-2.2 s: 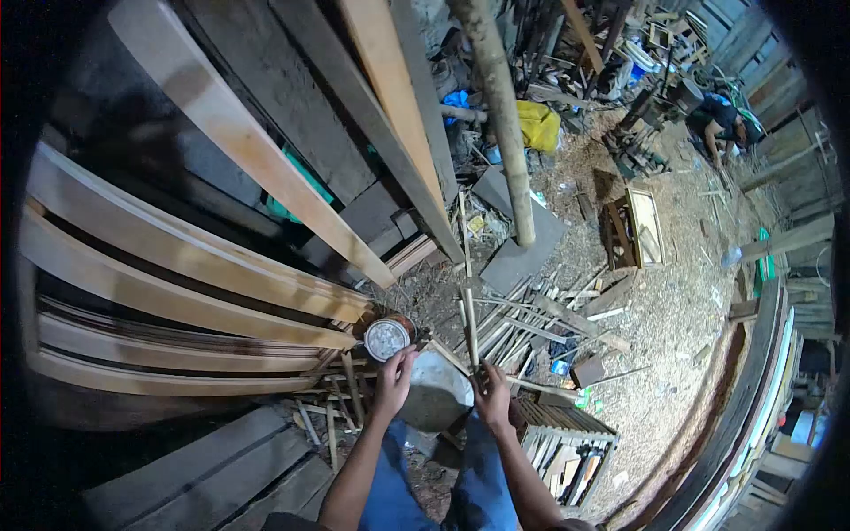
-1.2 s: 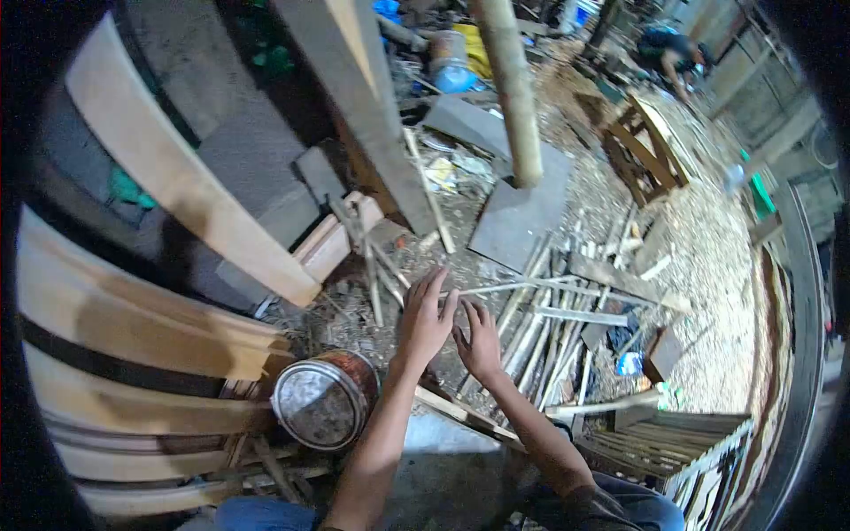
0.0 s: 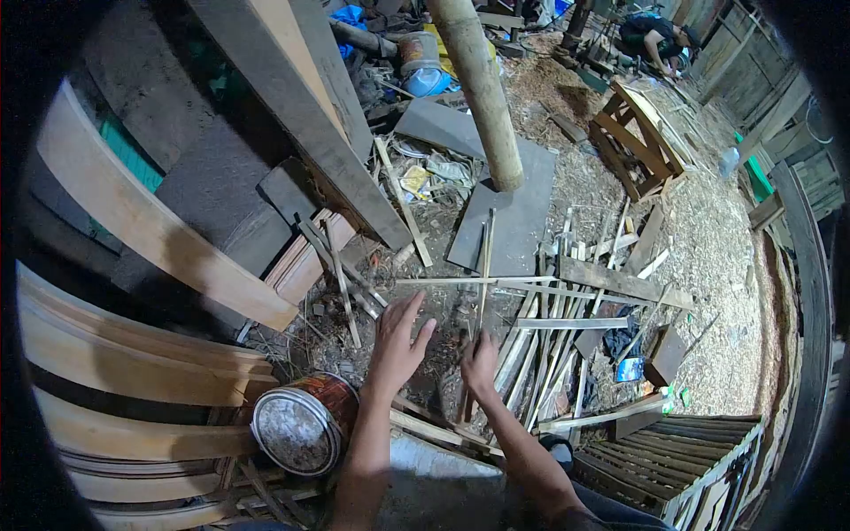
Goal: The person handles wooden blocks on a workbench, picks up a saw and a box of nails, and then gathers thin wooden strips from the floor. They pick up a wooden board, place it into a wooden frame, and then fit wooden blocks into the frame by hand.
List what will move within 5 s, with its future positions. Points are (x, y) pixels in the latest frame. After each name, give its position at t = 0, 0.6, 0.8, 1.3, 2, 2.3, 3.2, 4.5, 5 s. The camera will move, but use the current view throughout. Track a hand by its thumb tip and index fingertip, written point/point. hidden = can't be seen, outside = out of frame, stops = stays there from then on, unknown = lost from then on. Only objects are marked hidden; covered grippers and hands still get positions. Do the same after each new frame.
pair of long thin wooden strips: (483, 299) (379, 259) (345, 252) (329, 247) stops
bundle of pale wooden strips: (515, 339) (515, 339) (515, 339) (515, 339) (518, 345) (514, 343) (482, 304) (347, 298) (331, 279)
left hand: (432, 322)/(420, 292) (354, 296)/(340, 278) (329, 295)/(312, 280) (392, 303)/(385, 284) (455, 335)/(453, 311) (454, 336)/(452, 311) (451, 329)/(445, 302) (345, 303)/(337, 287) (339, 298)/(331, 285)
right hand: (472, 343)/(480, 327) (397, 351)/(401, 326) (381, 339)/(380, 319) (472, 342)/(479, 318) (505, 358)/(535, 334) (493, 359)/(531, 331) (464, 347)/(500, 308) (397, 371)/(392, 360) (368, 317)/(374, 290)

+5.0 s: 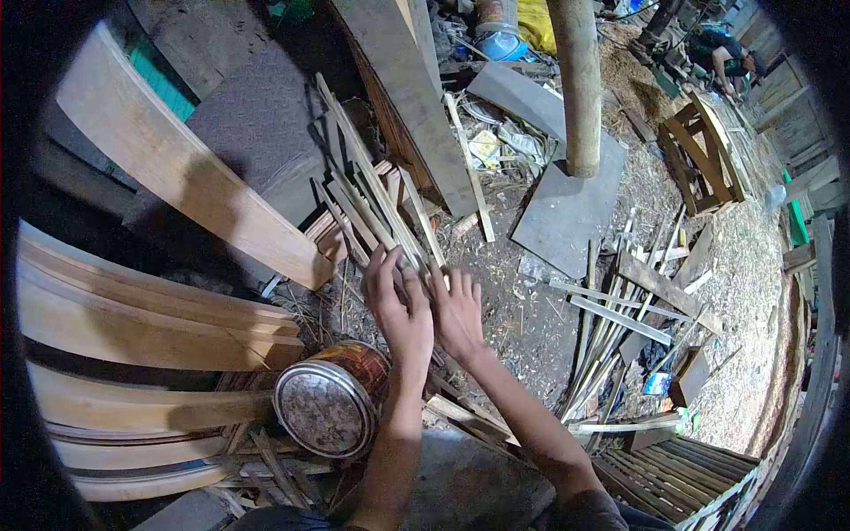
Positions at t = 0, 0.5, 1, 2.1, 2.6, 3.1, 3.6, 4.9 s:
bunch of thin wooden strips: (591, 325) (591, 325) (593, 338) (555, 298) (410, 212) (418, 261) stops
left hand: (405, 270)/(396, 252) (447, 276)/(442, 259) (578, 338)/(577, 311) (549, 321)/(545, 296) (421, 266)/(409, 248) (515, 295)/(510, 274) (579, 339)/(577, 313) (569, 337)/(569, 308)
right hand: (426, 292)/(437, 262) (472, 327)/(484, 298) (572, 353)/(598, 334) (544, 348)/(561, 333) (447, 291)/(454, 254) (560, 328)/(577, 307) (596, 349)/(622, 328) (579, 350)/(614, 326)

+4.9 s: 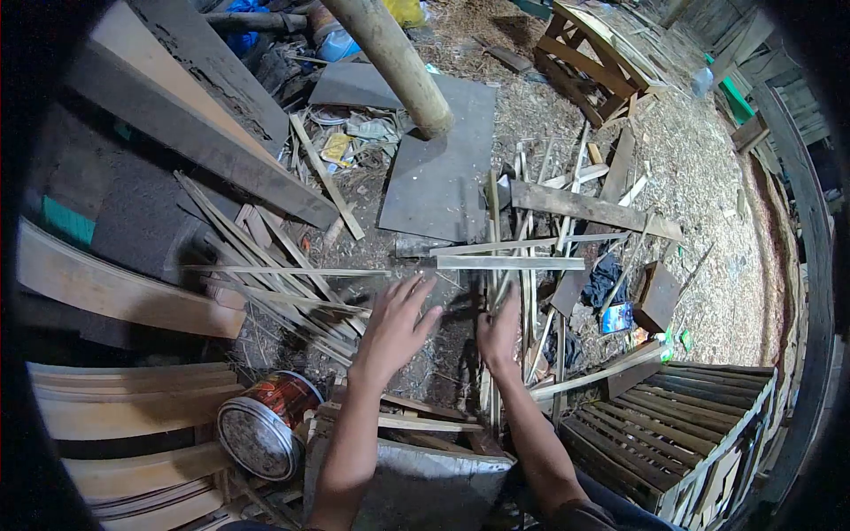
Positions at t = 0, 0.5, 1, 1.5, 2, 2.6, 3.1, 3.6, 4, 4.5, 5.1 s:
handful of narrow wooden slats: (499, 292) (333, 232) (185, 294) (202, 286) (202, 286) (202, 286) hidden hidden hidden hidden hidden
flat grey wooden slats: (510, 263) (510, 263) (510, 263) (469, 272) (436, 279) (433, 298) (282, 261) (291, 289) (318, 307) (297, 287) (257, 246)
left hand: (438, 312)/(431, 280) (358, 267)/(340, 243) (225, 292)/(208, 281) (321, 284)/(316, 265) (331, 290)/(324, 267) (322, 287)/(313, 267) (204, 312)/(197, 296) (236, 293)/(240, 277) (240, 289)/(247, 276) (237, 292)/(239, 278) (255, 286)/(251, 272)
right hand: (490, 315)/(518, 278) (400, 316)/(406, 271) (254, 294)/(238, 252) (446, 284)/(429, 251) (417, 283)/(405, 259) (413, 311)/(402, 295) (279, 275)/(252, 243) (362, 316)/(363, 258) (386, 302)/(372, 278) (364, 306)/(354, 289) (309, 300)/(313, 269)

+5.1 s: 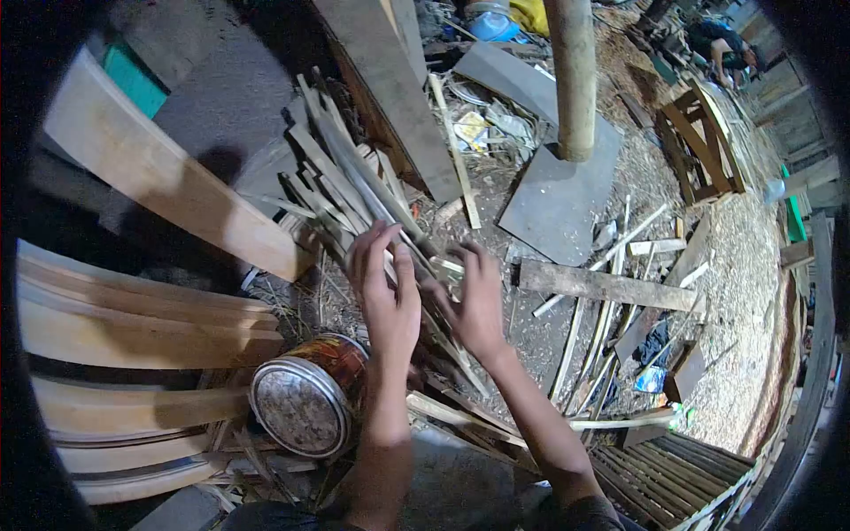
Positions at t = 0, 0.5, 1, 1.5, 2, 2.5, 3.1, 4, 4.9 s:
grey-topped square wooden stool: (458, 478) (458, 478) (458, 478) (458, 478) (458, 478) (458, 478) (458, 478) (431, 487) hidden
single pale wooden strip: (568, 348) (576, 346) (563, 354) (531, 334) (491, 328) hidden hidden hidden hidden
long thin wooden stick: (600, 260) (600, 260) (600, 260) (600, 260) (604, 256) (598, 291) (349, 309) (405, 414) hidden
left hand: (400, 247)/(395, 228) (483, 279)/(479, 259) (499, 296)/(498, 271) (501, 297)/(498, 267) (487, 270)/(478, 237) (531, 319)/(556, 277) (287, 269)/(234, 224) (414, 464)/(378, 421) unknown
right hand: (438, 279)/(459, 250) (567, 346)/(590, 323) (553, 343)/(572, 321) (518, 339)/(519, 318) (525, 307)/(536, 292) (529, 348)/(548, 339) (449, 399)/(463, 386) (513, 482)/(556, 461) unknown

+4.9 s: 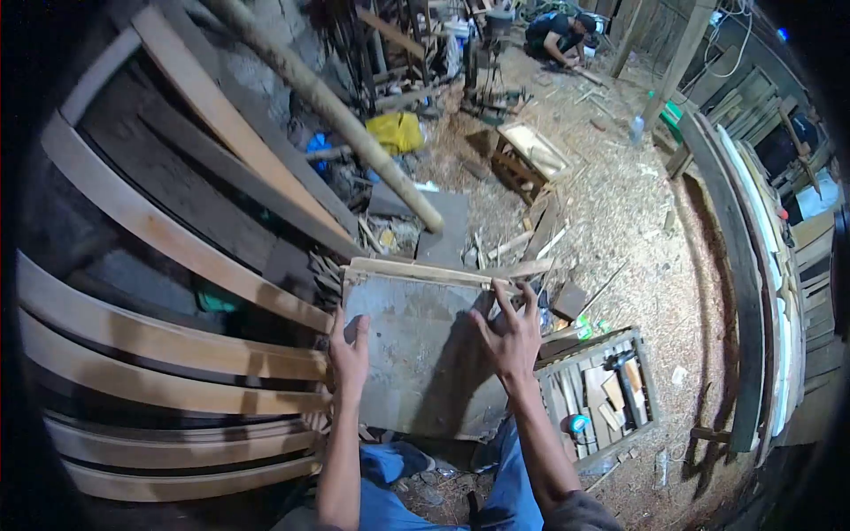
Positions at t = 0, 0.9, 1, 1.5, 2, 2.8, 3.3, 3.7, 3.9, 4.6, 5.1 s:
grey-topped square wooden stool: (422, 356) (445, 155) (439, 126) (459, 47) (465, 71) (423, 123) stops
wooden frame stand with tray top: (531, 159) (531, 159) (531, 159) (531, 159) (531, 159) (531, 159) (528, 166) (523, 175) (520, 156) (463, 115) (463, 117)
flat wooden block: hidden (545, 160) (545, 160) (545, 160) (545, 160) (545, 160) (545, 160) (542, 157) (538, 138) (458, 97) (459, 101)
left hand: (365, 318)/(343, 304) (395, 109)/(352, 84) (390, 92)/(354, 75) (429, 29)/(403, 18) (447, 63)/(430, 59) (447, 127)/(441, 123) (524, 135)/(514, 127) (539, 146)/(515, 135) (533, 125)/(515, 113) (457, 83)/(443, 75) (459, 96)/(438, 87)
right hand: (479, 314)/(502, 281) (525, 83)/(537, 61) (507, 61)/(515, 43) (501, 16)/(506, 9) (486, 52)/(487, 47) (470, 113)/(473, 107) (546, 134)/(552, 130) (550, 148)/(552, 146) (551, 126)/(554, 121) (476, 88)/(484, 88) (482, 89)/(485, 87)

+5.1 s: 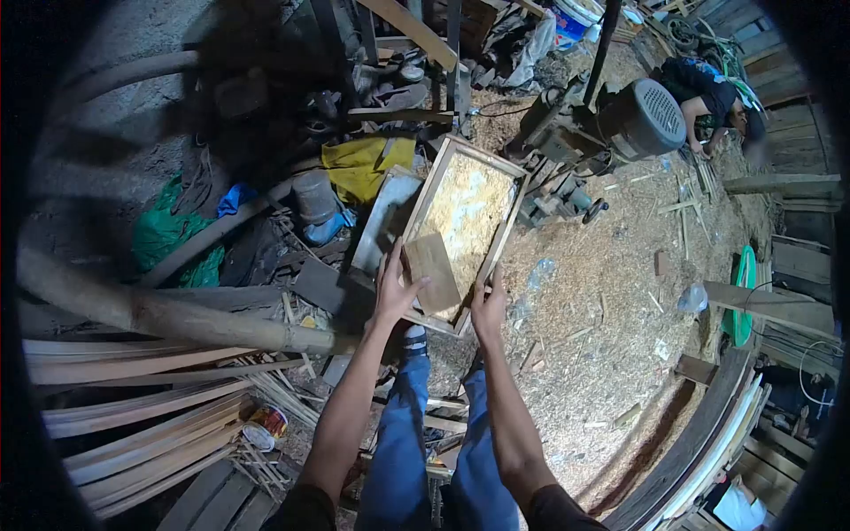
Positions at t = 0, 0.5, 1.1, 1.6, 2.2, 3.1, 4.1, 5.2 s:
wooden frame stand with tray top: (458, 232) (450, 230) (453, 225) (446, 231) (446, 228) (445, 223) (444, 228) (443, 221)
flat wooden block: (430, 272) (417, 269) (419, 248) (455, 180) (456, 189) (434, 233) (418, 270) (425, 270)
left hand: (427, 281)/(398, 237) (411, 275)/(382, 233) (382, 272)/(382, 249) (417, 228)/(413, 197) (397, 222)/(399, 198) (369, 252)/(367, 233) (376, 314)/(363, 282) (409, 324)/(403, 296)
right hand: (480, 283)/(499, 263) (460, 288)/(482, 268) (414, 290)/(445, 240) (497, 200)/(493, 170) (490, 202)/(474, 176) (447, 251)/(430, 229) (427, 291)/(406, 271) (444, 303)/(460, 283)

